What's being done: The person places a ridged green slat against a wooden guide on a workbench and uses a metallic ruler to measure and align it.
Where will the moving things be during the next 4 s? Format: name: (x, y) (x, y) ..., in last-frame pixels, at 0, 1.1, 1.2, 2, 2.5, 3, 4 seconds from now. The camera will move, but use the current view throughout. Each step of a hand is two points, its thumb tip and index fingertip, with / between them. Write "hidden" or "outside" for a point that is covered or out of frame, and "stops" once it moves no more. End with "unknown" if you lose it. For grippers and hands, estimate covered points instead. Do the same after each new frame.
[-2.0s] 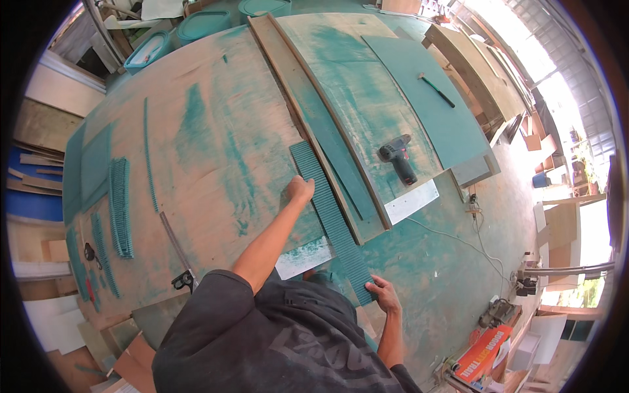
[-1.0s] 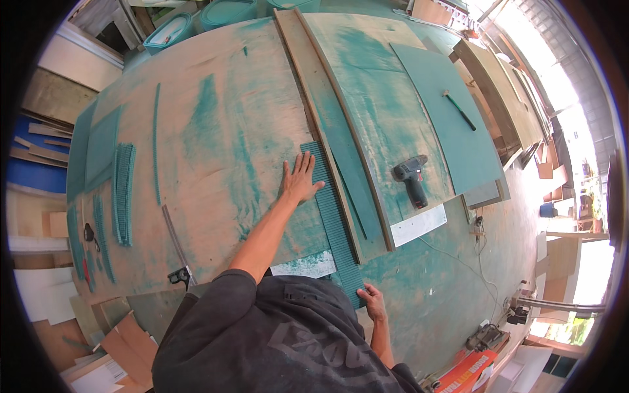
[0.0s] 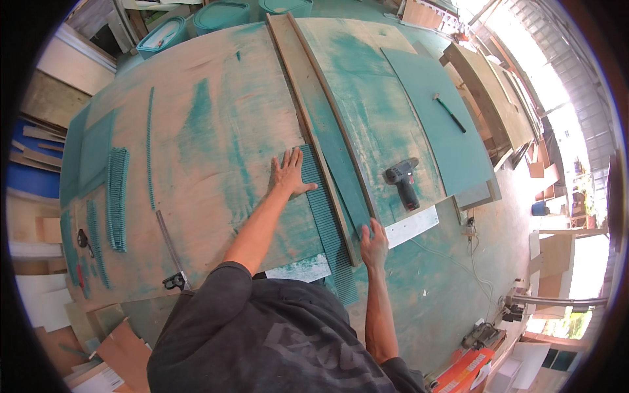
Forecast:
wide ridged green slat: (327, 223) (326, 222) (326, 222) (324, 216) (322, 212) (321, 208) (320, 199)
smooth flat green strip: (345, 189) (329, 191) (329, 191) (325, 180) (323, 174) (323, 172) (323, 165)
left hand: (316, 187)/(300, 150) (314, 174)/(302, 151) (311, 171)/(301, 150) unknown
right hand: (365, 228)/(372, 221) (339, 224)/(341, 202) (338, 224)/(340, 202) (337, 217)/(337, 193) (334, 210)/(334, 186) (334, 206)/(334, 184) (333, 201)/(334, 178)

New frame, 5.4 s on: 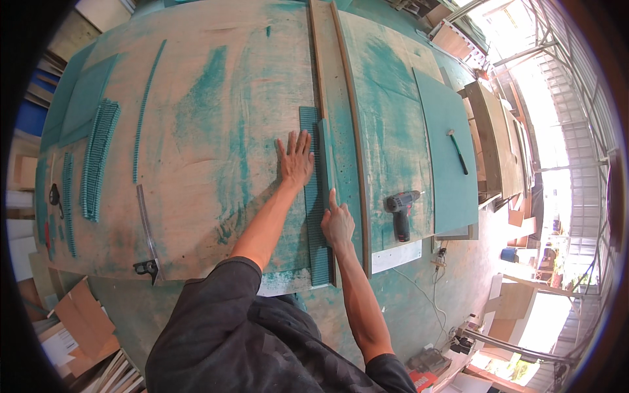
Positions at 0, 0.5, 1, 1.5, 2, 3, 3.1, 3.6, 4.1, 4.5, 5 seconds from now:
wide ridged green slat: (314, 195) (314, 193) (314, 188) (313, 181) (313, 182) (313, 173) (314, 173) (311, 172) (312, 170) (311, 165) (308, 159)
smooth flat green strip: (327, 174) (327, 173) (328, 169) (327, 162) (327, 170) (327, 159) (328, 160) (326, 160) (328, 162) (327, 158) (325, 154)
left hand: (311, 154)/(307, 133) (316, 190)/(309, 168) (315, 184)/(307, 163) (312, 176)/(306, 155) (312, 173)/(306, 153) (312, 165)/(305, 145) (314, 177)/(307, 156) (313, 193)/(307, 173) (315, 192)/(309, 172) (314, 186)/(308, 166) (310, 178)/(304, 158)
right hand: (328, 213)/(334, 189) (329, 211)/(334, 187) (328, 205)/(335, 182) (327, 195)/(334, 172) (327, 207)/(334, 183) (327, 195)/(333, 171) (328, 196)/(334, 172) (327, 195)/(333, 171) (327, 197)/(334, 173) (326, 191)/(333, 167) (323, 186)/(329, 163)

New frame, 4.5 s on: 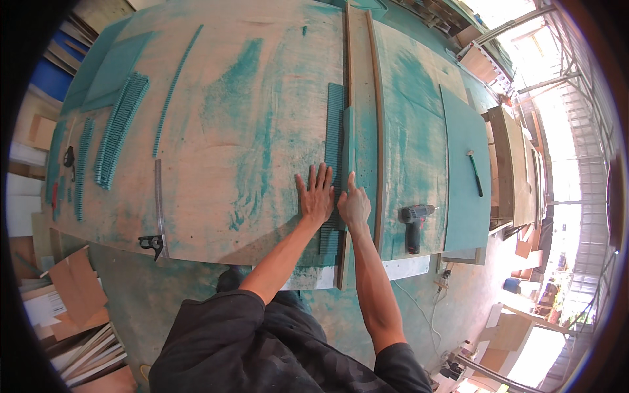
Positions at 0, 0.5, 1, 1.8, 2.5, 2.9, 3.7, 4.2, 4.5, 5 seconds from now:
wide ridged green slat: (332, 166) (330, 160) (334, 156) (333, 148) (334, 138) (335, 132) (334, 128) (334, 125) hidden hidden
smooth flat green strip: (349, 161) (348, 157) (349, 160) (348, 156) (350, 148) (350, 140) stops
left hand: (332, 188)/(329, 167) (329, 179)/(326, 159) (333, 178)/(331, 157) (331, 170)/(329, 149) (334, 160)/(331, 140) (334, 152)/(331, 131) unknown
right hand: (344, 194)/(354, 172) (341, 189)/(350, 167) (345, 195)/(355, 172) (344, 191)/(354, 169) (346, 181)/(355, 159) (346, 172)/(355, 151) (346, 173)/(355, 152) (347, 171)/(356, 150) (346, 176)/(355, 154) (346, 169)/(355, 147)

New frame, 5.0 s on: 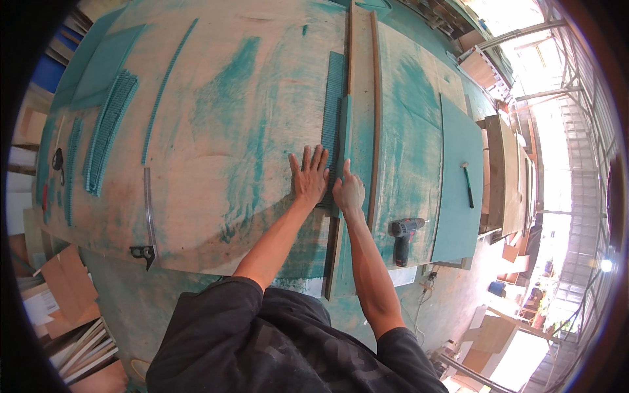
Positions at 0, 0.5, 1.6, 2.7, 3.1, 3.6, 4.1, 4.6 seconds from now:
wide ridged green slat: hidden hidden (333, 114) (332, 106) (332, 102) (331, 104) (333, 103) (333, 99)
right hand: (339, 180)/(349, 158) (339, 189)/(350, 167) (338, 194)/(348, 171) (340, 179)/(349, 158) (340, 175)/(349, 153) (339, 176)/(348, 154) (340, 177)/(349, 156) (340, 170)/(350, 150)

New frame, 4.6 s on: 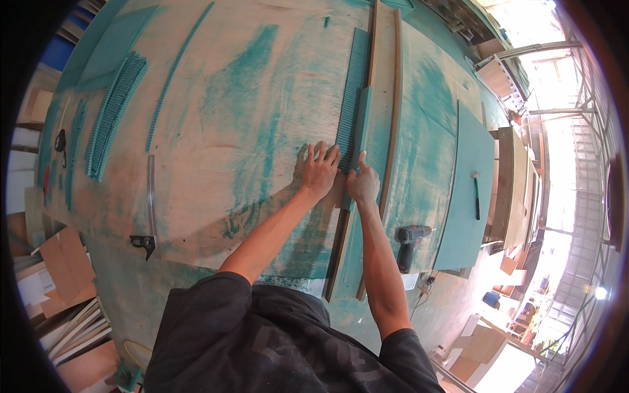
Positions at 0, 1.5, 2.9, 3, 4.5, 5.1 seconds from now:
wide ridged green slat: (351, 96) (328, 102) (315, 118) stops
smooth flat green strip: (361, 142) (361, 136) (359, 158) (358, 161) (387, 241) (374, 244)
thin ridged green strip: hidden hidden (365, 69) (364, 67) (358, 58) (226, 92)
left hand: (337, 168)/(338, 151) (306, 181)/(306, 162) (360, 79)/(351, 91) (359, 76)/(351, 89) (351, 66)/(344, 70) (215, 114)/(212, 115)
right hand: (353, 172)/(364, 151) (354, 166)/(365, 145) (349, 197)/(366, 177) (349, 200)/(365, 182) (370, 270)/(379, 265) (361, 271)/(367, 264)

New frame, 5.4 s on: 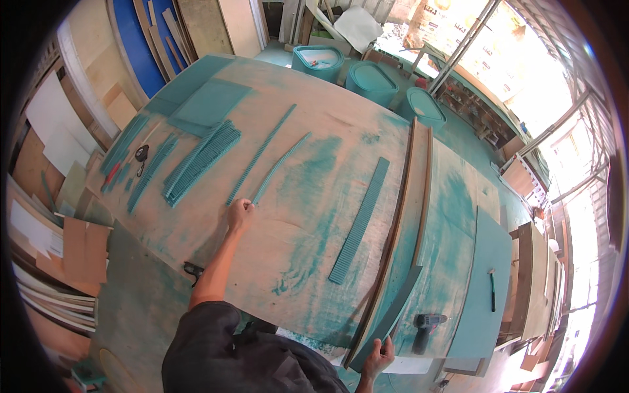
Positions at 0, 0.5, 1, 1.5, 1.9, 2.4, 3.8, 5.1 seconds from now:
wide ridged green slat: (362, 220) (362, 220) (362, 220) (357, 217) (353, 233) (352, 272) (348, 323) (349, 322)
smooth flat green strip: (391, 318) (387, 319) (390, 317) (389, 309) (388, 308) (389, 312) (389, 312) (370, 309)
thin ridged green strip: (269, 177) (258, 159) (264, 153) stops
left hand: (253, 205)/(251, 205) (257, 164)/(254, 164) (272, 187)/(268, 181) (350, 263)/(341, 236) (344, 274)/(337, 271) (344, 299)/(344, 306) (361, 292)/(367, 274) (361, 291)/(367, 273)
right hand: (377, 340)/(384, 336) (373, 343)/(381, 339) (375, 342)/(383, 337) (385, 333)/(389, 328) (383, 333)/(392, 329) (337, 336)/(338, 332) (337, 384)/(339, 384) (355, 338)/(369, 325)

